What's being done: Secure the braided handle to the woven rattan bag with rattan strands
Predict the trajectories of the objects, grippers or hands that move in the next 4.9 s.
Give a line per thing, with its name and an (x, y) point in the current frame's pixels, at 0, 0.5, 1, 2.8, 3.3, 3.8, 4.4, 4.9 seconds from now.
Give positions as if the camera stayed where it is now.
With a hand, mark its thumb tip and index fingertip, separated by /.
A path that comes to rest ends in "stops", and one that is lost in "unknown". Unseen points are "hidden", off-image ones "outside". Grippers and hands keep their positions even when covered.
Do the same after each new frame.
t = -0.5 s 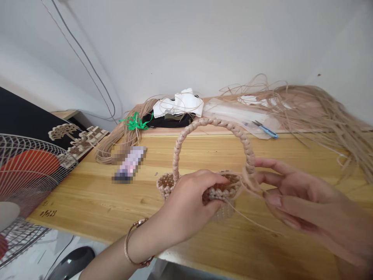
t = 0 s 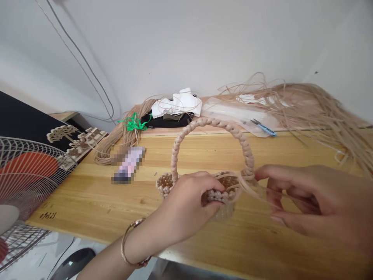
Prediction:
woven rattan bag with braided handle: (207, 194) (213, 243) (213, 256) (218, 262) (212, 267) (206, 250) (213, 243) (217, 251)
left hand: (217, 204)/(226, 198) (228, 238)/(226, 215) (232, 234)/(233, 243) (232, 244)/(241, 253) (230, 243)/(239, 250) (205, 227)/(225, 210) (210, 226)/(219, 207) (212, 233)/(219, 206)
right hand: (271, 210)/(259, 197) (243, 209)/(242, 212) (245, 237)/(239, 232) unknown

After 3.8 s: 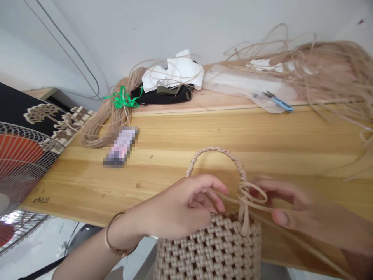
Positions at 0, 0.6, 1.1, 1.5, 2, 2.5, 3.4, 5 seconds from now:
woven rattan bag with braided handle: (209, 245) (216, 238) (221, 248) (216, 275) outside (191, 257) (197, 198) (186, 155)
left hand: (207, 219)/(231, 199) (213, 217)/(224, 196) (215, 227)/(224, 195) (228, 240)/(231, 242) (209, 239)/(220, 223) (160, 207)/(168, 194) (181, 178)/(181, 180) (133, 50)/(156, 73)

